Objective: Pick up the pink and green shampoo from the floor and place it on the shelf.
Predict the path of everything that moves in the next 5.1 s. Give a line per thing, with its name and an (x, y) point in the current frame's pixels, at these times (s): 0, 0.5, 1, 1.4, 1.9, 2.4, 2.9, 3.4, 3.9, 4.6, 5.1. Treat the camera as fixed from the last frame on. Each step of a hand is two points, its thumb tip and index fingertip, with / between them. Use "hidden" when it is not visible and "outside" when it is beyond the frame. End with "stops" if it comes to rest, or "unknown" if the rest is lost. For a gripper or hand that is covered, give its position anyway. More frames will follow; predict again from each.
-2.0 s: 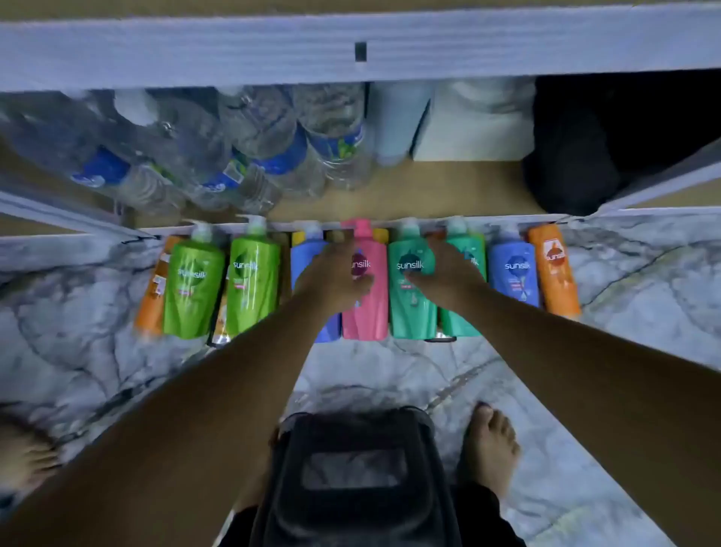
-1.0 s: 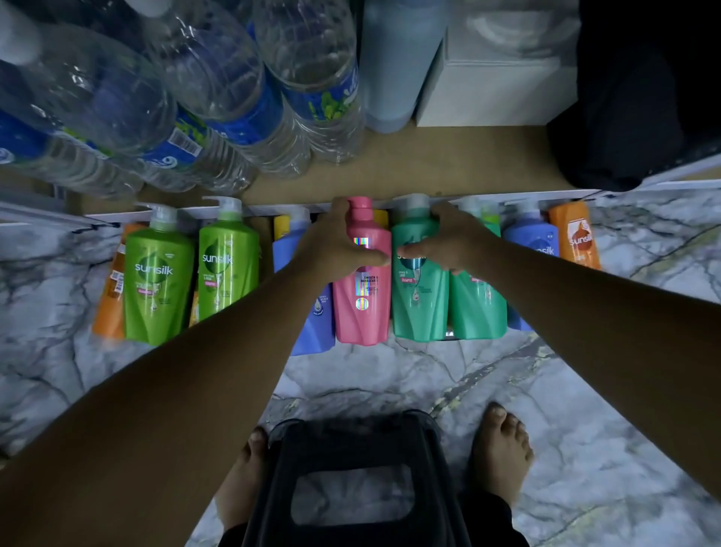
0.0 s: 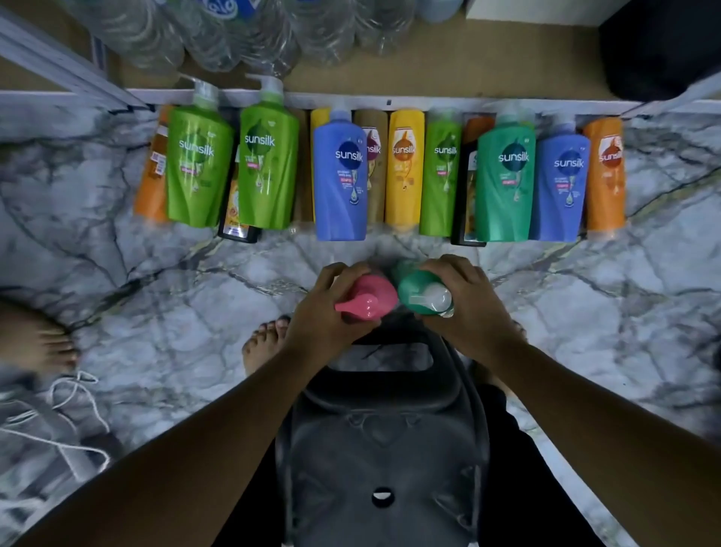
pink Sunsilk pump bottle: (370, 297) (369, 292) (347, 374) hidden hidden hidden hidden hidden hidden hidden hidden
teal green Sunsilk pump bottle: (422, 291) (422, 294) outside hidden hidden hidden hidden hidden hidden hidden hidden
left hand: (378, 326)/(368, 269) (372, 319)/(364, 266) (414, 487)/(334, 232) unknown
right hand: (421, 320)/(422, 267) (423, 324)/(420, 269) (571, 518)/(670, 300) unknown

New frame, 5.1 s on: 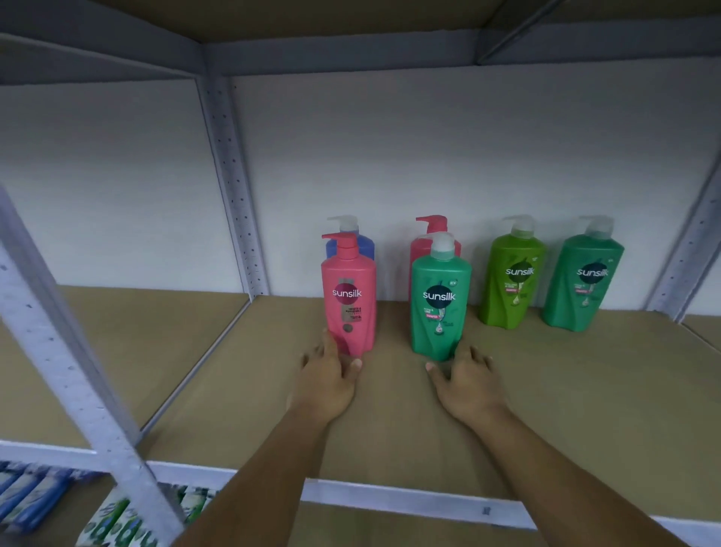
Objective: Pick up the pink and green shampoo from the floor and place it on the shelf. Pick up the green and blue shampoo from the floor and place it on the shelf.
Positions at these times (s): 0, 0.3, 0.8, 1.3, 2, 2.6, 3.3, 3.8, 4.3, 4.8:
left hand: (354, 359)/(322, 329) (357, 455)/(348, 419) outside outside outside outside outside outside outside outside
right hand: (432, 363)/(462, 351) (423, 467)/(427, 418) outside outside outside outside outside outside outside outside

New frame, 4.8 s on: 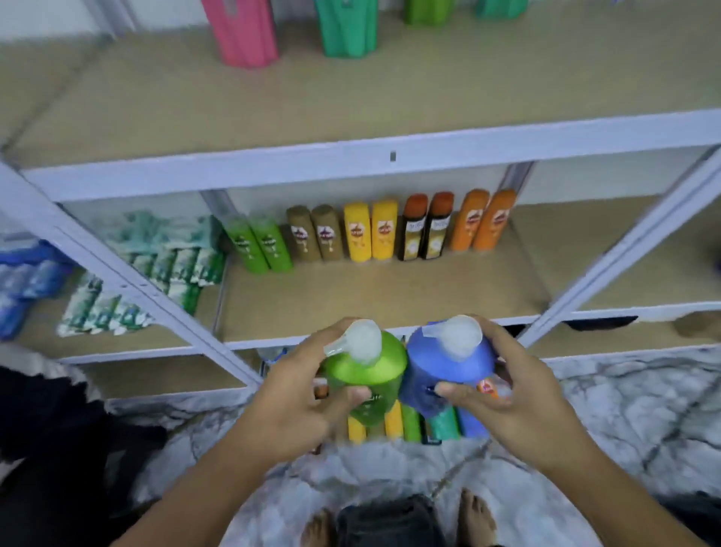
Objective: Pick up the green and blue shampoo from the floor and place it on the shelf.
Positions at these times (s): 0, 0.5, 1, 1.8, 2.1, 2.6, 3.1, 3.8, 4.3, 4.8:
lime green Sunsilk pump bottle: (366, 374) outside outside outside outside outside outside outside stops
blue Sunsilk pump bottle: (446, 369) outside outside outside outside outside outside outside stops
left hand: (365, 387)/(362, 324) (400, 24)/outside outside (458, 56)/(432, 17) (459, 36)/(433, 13) (457, 19)/(425, 3) (455, 17)/outside (453, 73)/(426, 51) (409, 276)/(398, 237) (384, 476)/(371, 450)
right hand: (439, 389)/(455, 328) outside outside (515, 49)/outside (520, 29)/outside (524, 22)/outside (529, 25)/outside (506, 73)/(517, 57) (469, 277)/(462, 244) (453, 481)/(457, 449)

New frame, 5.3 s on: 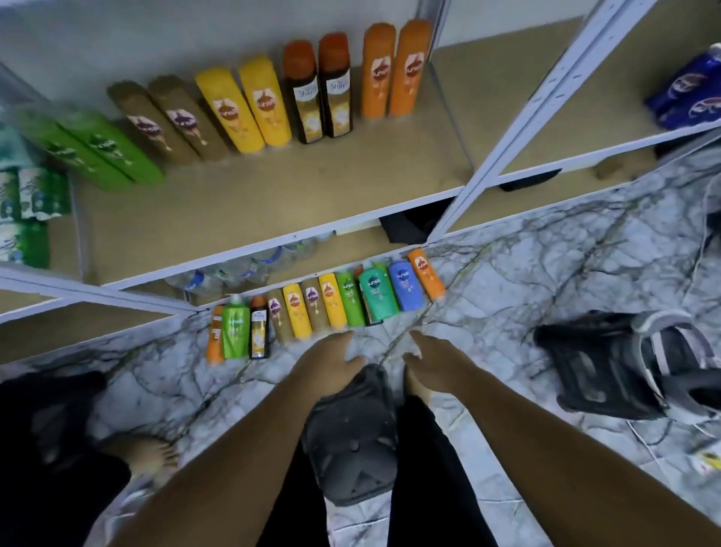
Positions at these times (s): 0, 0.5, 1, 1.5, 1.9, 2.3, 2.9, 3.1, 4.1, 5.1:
teal green Sunsilk pump bottle: (377, 291) (377, 291) (378, 293) (373, 321) (331, 349) (316, 358) (319, 359) (320, 357) (165, 306) outside
blue Sunsilk pump bottle: (407, 284) (407, 284) (405, 285) (404, 322) (354, 344) (338, 350) (338, 351) (337, 350) (280, 272) outside
left hand: (364, 356)/(350, 330) (377, 307)/(366, 299) (386, 280)/(369, 275) (381, 327)/(370, 315) (340, 359)/(327, 339) (326, 370)/(310, 348) (320, 373)/(318, 347) (318, 372)/(316, 349) (136, 347)/(85, 262) unknown
right hand: (406, 353)/(412, 328) (408, 313)/(414, 302) (410, 366)/(414, 363) (410, 332)/(415, 317) (357, 359)/(356, 333) (344, 363)/(342, 337) (343, 364)/(338, 338) (341, 364)/(338, 340) (247, 305)/(248, 228) unknown

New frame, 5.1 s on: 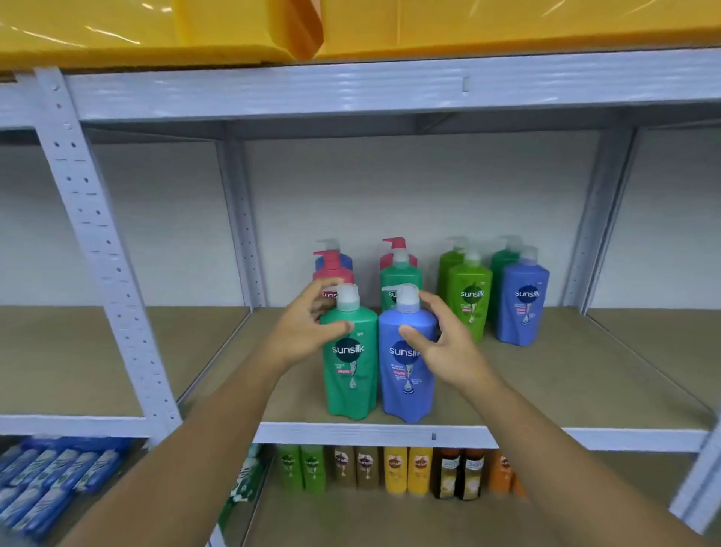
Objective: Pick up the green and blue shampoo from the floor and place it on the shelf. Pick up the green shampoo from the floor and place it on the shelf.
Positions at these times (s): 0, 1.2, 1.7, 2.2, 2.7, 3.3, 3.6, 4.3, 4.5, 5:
teal green Sunsilk pump bottle: (350, 359) (331, 330) stops
blue Sunsilk pump bottle: (407, 361) (408, 332) (407, 330) stops
left hand: (349, 328)/(346, 286) (343, 365)/(324, 350) (336, 359)/(316, 359) (337, 367)/(306, 347) (353, 504)/(345, 465) outside outside outside outside outside
right hand: (402, 331)/(410, 295) (411, 379)/(418, 340) (410, 375)/(418, 339) (406, 374)/(416, 356) (402, 483)/(401, 442) outside outside outside outside outside

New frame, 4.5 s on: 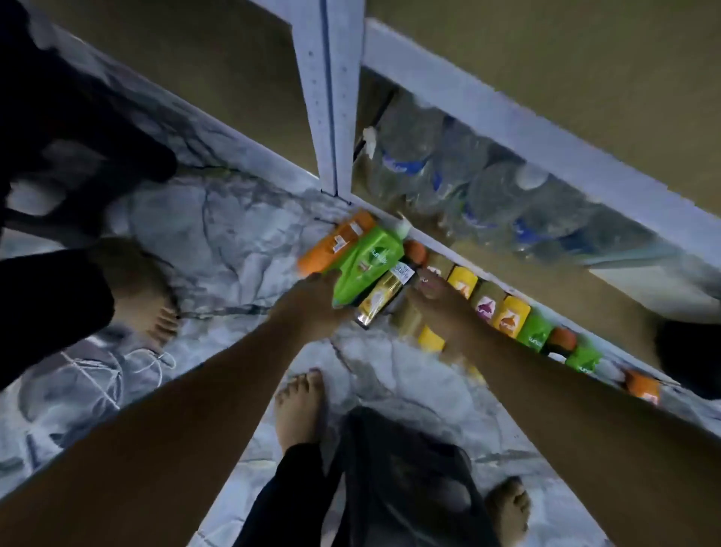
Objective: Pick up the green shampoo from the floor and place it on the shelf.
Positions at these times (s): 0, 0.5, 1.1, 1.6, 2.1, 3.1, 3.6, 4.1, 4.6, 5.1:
lime green Sunsilk pump bottle: (368, 263) (369, 257) (386, 311) hidden hidden hidden hidden hidden hidden hidden
left hand: (354, 309)/(333, 269) (360, 290)/(343, 250) (374, 363)/(367, 297) unknown
right hand: (404, 287)/(410, 272) (367, 249)/(387, 240) (374, 332)/(404, 270) unknown

